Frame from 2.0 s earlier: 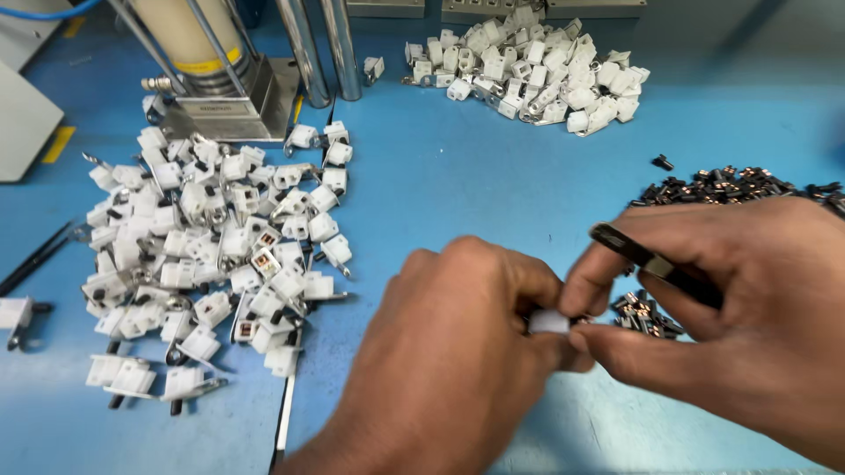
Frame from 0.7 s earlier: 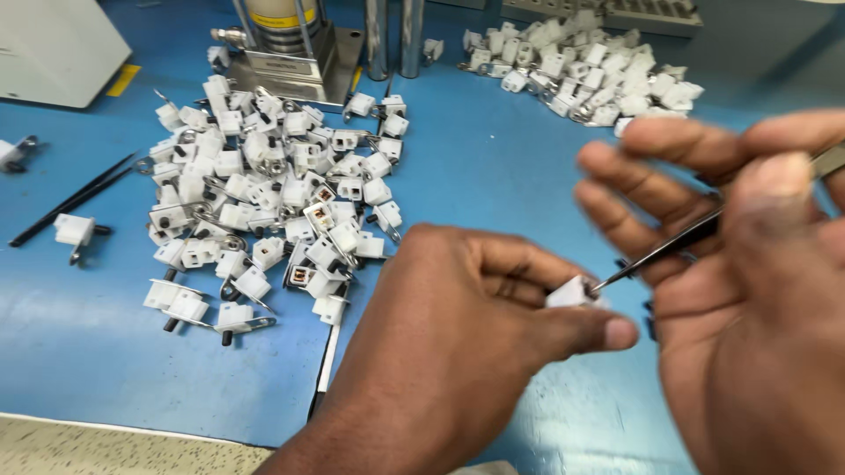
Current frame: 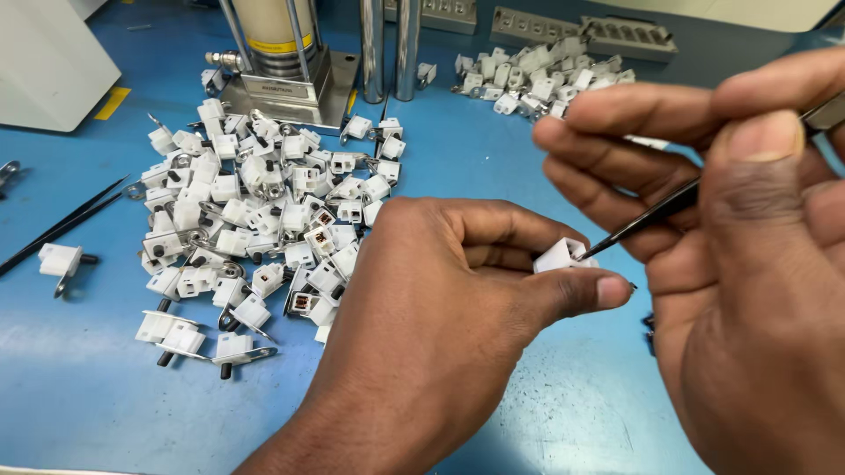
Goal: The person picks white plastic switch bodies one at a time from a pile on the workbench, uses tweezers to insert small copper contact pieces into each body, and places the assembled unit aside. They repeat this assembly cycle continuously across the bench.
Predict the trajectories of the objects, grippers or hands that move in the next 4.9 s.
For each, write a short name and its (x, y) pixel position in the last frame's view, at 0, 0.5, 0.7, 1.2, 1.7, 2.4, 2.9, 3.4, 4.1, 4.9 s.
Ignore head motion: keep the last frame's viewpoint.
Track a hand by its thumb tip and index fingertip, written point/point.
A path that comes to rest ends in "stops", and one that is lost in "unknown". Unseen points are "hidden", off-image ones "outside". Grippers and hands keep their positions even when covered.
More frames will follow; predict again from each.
black tweezers: (687, 198) (626, 194) (644, 106) (569, 130) (557, 117) (700, 270) hidden hidden hidden (678, 301)
white plastic switch body: (562, 259) (510, 292) (405, 255) hidden hidden hidden hidden hidden hidden hidden
white plastic switch body: hidden hidden hidden hidden (555, 126) (562, 387) (562, 398) (559, 382) (569, 421) (568, 389)
left hand: (618, 294)/(578, 278) (544, 321)/(516, 319) (444, 267)/(431, 253) (469, 202)/(451, 193) (490, 258)/(496, 271) (525, 366)/(543, 363) (536, 402)/(551, 384) (556, 391)/(562, 363) (583, 454)/(556, 417) (584, 429)/(556, 416)
right hand: (777, 173)/(691, 151) (610, 166)/(566, 160) (618, 93)/(613, 84) (562, 156)/(592, 138) (545, 143)/(562, 114) (637, 299)/(647, 287) (662, 266)/(659, 263) (677, 192)/(691, 183) (726, 365)/(731, 364) (644, 341)/(662, 338)

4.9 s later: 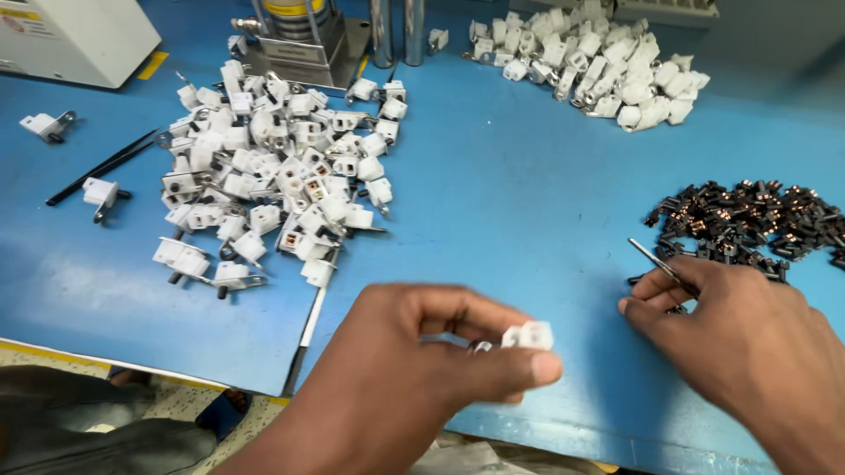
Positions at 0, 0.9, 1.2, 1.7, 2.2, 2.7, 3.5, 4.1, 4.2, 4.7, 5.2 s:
black tweezers: (673, 274) (557, 229) (567, 188) (604, 133) (612, 107) (622, 66) (610, 155) (692, 256) (685, 259) (680, 174) (585, 197)
white plastic switch body: (527, 338) (394, 265) (400, 272) (501, 210) (495, 217) hidden hidden hidden hidden hidden hidden
white plastic switch body: hidden hidden hidden hidden hidden hidden hidden (416, 199) (435, 194) (528, 197) (453, 243)
black and copper contact piece: hidden hidden (417, 269) (518, 205) hidden hidden hidden hidden hidden hidden hidden
left hand: (531, 370)/(517, 364) (395, 290)/(407, 265) (401, 309)/(409, 281) (514, 230)/(509, 219) (509, 233)/(497, 236) (323, 176)/(301, 137) (526, 222)/(501, 152) (411, 213)/(416, 201) (442, 210)/(449, 197) (542, 221)/(533, 214) (487, 272)/(488, 258)
right hand: (632, 312)/(655, 312) (501, 256)/(523, 276) (616, 85)/(594, 58) outside/(580, 11) (604, 96)/(589, 97) (606, 103)/(611, 79) (571, 195)/(576, 189) (651, 284)/(684, 289) (644, 288)/(677, 296) (596, 194)/(599, 197) (549, 173)/(540, 172)

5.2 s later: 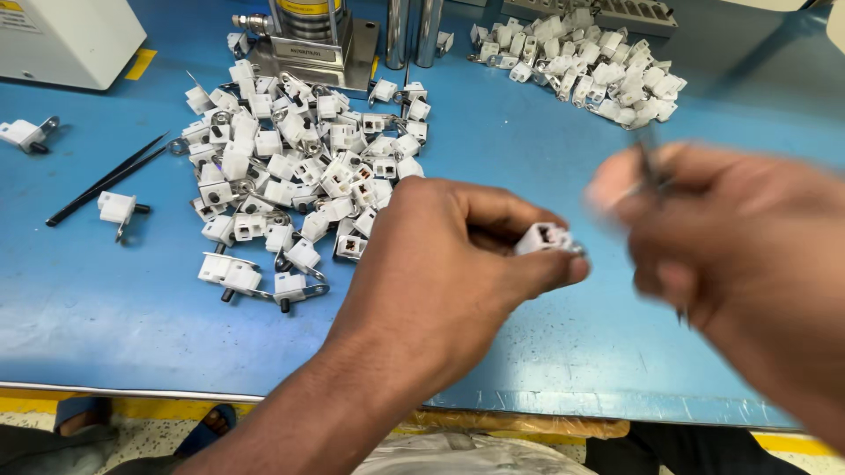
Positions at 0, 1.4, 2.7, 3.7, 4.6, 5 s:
black tweezers: (657, 191) (588, 210) (743, 232) (695, 175) (582, 55) (650, 245)
white plastic switch body: hidden (514, 230) (588, 242) (569, 258) hidden hidden
black and copper contact piece: hidden hidden (648, 251) (592, 252) hidden hidden
left hand: (595, 264)/(575, 252) (545, 233)/(522, 239) (625, 267)/(591, 265) (601, 290)/(570, 273) (449, 135)/(422, 122) (607, 239)/(573, 223)
right hand: (628, 171)/(604, 169) (565, 267)/(562, 240) (663, 259)/(663, 251) (753, 142)/(716, 128) (575, 81)/(583, 73) (605, 267)/(591, 280)

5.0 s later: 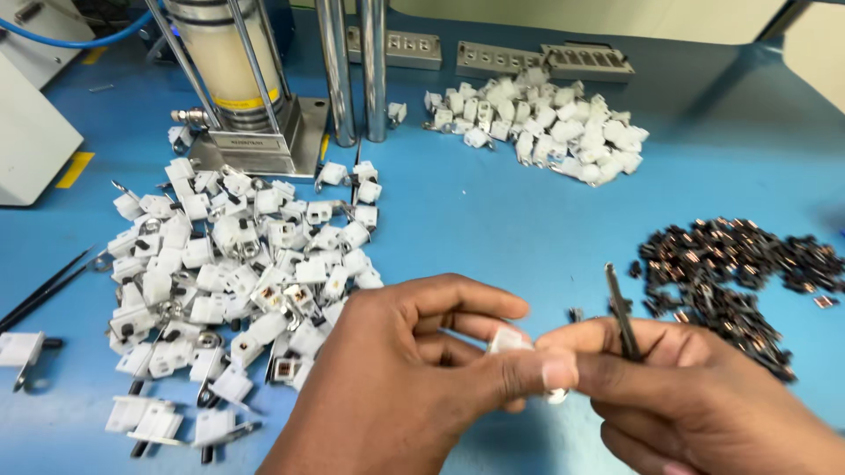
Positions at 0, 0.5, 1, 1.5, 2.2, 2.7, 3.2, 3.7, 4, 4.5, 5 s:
black tweezers: (626, 330) (688, 406) (594, 277) (726, 288) (729, 324) (675, 341) (527, 124) (596, 344) (736, 373) (790, 307) (659, 276)
white plastic switch body: (515, 348) (454, 403) (526, 346) (576, 310) (575, 439) (580, 385) (293, 301) hidden hidden hidden hidden
white plastic switch body: hidden hidden hidden hidden hidden hidden hidden (503, 355) (500, 403) (588, 345) (598, 291)
black and copper contact piece: hidden hidden hidden (583, 308) (582, 432) hidden hidden hidden hidden hidden hidden
black and copper contact piece: hidden hidden hidden hidden hidden hidden hidden hidden hidden (647, 286) (590, 293)
left hand: (560, 365)/(530, 330) (492, 446)/(475, 413) (583, 364)/(551, 351) (615, 319)/(588, 321) outside/(572, 474) (635, 442)/(580, 417) (310, 330)/(280, 319) (541, 368)/(535, 349) (550, 452)/(511, 439) (617, 377)/(581, 385) (618, 297)/(605, 296)
right hand: (579, 358)/(568, 368) (618, 418)/(642, 428) (577, 317)/(593, 321) (638, 294)/(633, 310) (783, 268)/(699, 203) (757, 244)/(648, 232) (516, 160)/(536, 157) (577, 385)/(584, 394) (673, 401)/(692, 396) (656, 284)/(638, 296) (626, 297)/(619, 309)

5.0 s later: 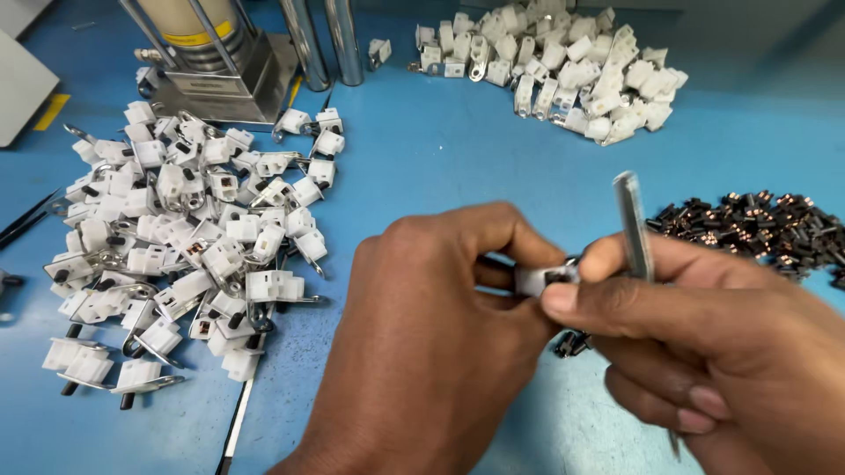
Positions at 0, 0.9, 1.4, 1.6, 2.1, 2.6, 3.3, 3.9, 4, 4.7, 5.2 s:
black tweezers: (642, 264) (598, 250) (544, 233) (485, 215) (484, 28) (554, 283) (613, 236) (534, 274) (508, 302) (324, 350) (386, 261)
white plastic switch body: (541, 280) (407, 378) (427, 320) (439, 307) (276, 243) hidden hidden hidden hidden hidden hidden
white plastic switch body: hidden hidden hidden hidden hidden (450, 312) (436, 294) (389, 337) (368, 352) (317, 415) (423, 296)
black and copper contact piece: (558, 276) (413, 372) (411, 325) hidden hidden hidden hidden hidden hidden hidden hidden
black and copper contact piece: hidden hidden hidden hidden hidden hidden (478, 273) (455, 297) (432, 318) (265, 442) hidden
left hand: (563, 290)/(549, 286) (420, 431)/(412, 408) (451, 365)/(435, 348) (459, 333)/(444, 311) (281, 257)/(269, 264) (435, 365)/(437, 346) (464, 325)/(445, 309) (414, 359)/(406, 343) (390, 373)/(388, 346) outside/(341, 427) (454, 335)/(445, 293)
right hand: (596, 285)/(590, 297) (709, 229)/(632, 207) (603, 151)/(541, 148) (394, 193)/(443, 190) (462, 62)/(486, 33) (503, 305)/(532, 347) (530, 258)/(538, 254) (452, 304)/(492, 320) (430, 325)/(478, 332) unknown

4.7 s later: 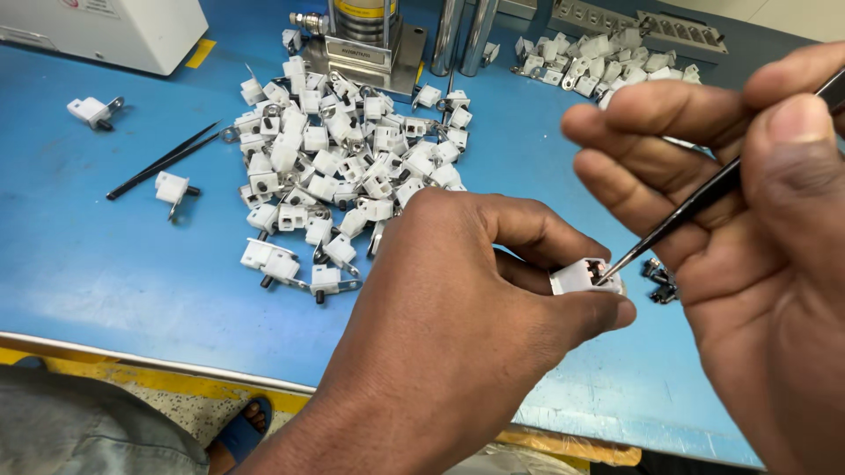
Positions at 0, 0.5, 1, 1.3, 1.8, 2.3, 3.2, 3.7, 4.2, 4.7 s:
black tweezers: (713, 189) (719, 155) (574, 62) (543, 43) (707, 259) (677, 234) (694, 258) (829, 222) (548, 47) (564, 52)
white plastic switch body: (584, 278) (616, 223) (373, 198) hidden hidden hidden hidden hidden hidden hidden
white plastic switch body: (490, 51) (490, 51) (509, 62) (521, 68) (600, 287) (632, 265) (615, 266) (689, 263) hidden hidden
left hand: (616, 320)/(585, 295) (658, 244)/(624, 225) (398, 205)/(372, 202) (487, 141)/(448, 138) (622, 306)/(596, 303) (658, 287)/(627, 286) (629, 283)/(610, 269) (700, 291)/(668, 272) (411, 197)/(392, 204) (542, 156)/(524, 146)
right hand: (796, 95)/(734, 88) (787, 32)/(631, 90) (487, 75)/(500, 63) (530, 74)/(529, 64) (654, 283)/(678, 289) (628, 264)/(655, 265) (672, 207)/(637, 212) outside/(729, 118) (540, 84)/(543, 67) (541, 88)/(552, 75)

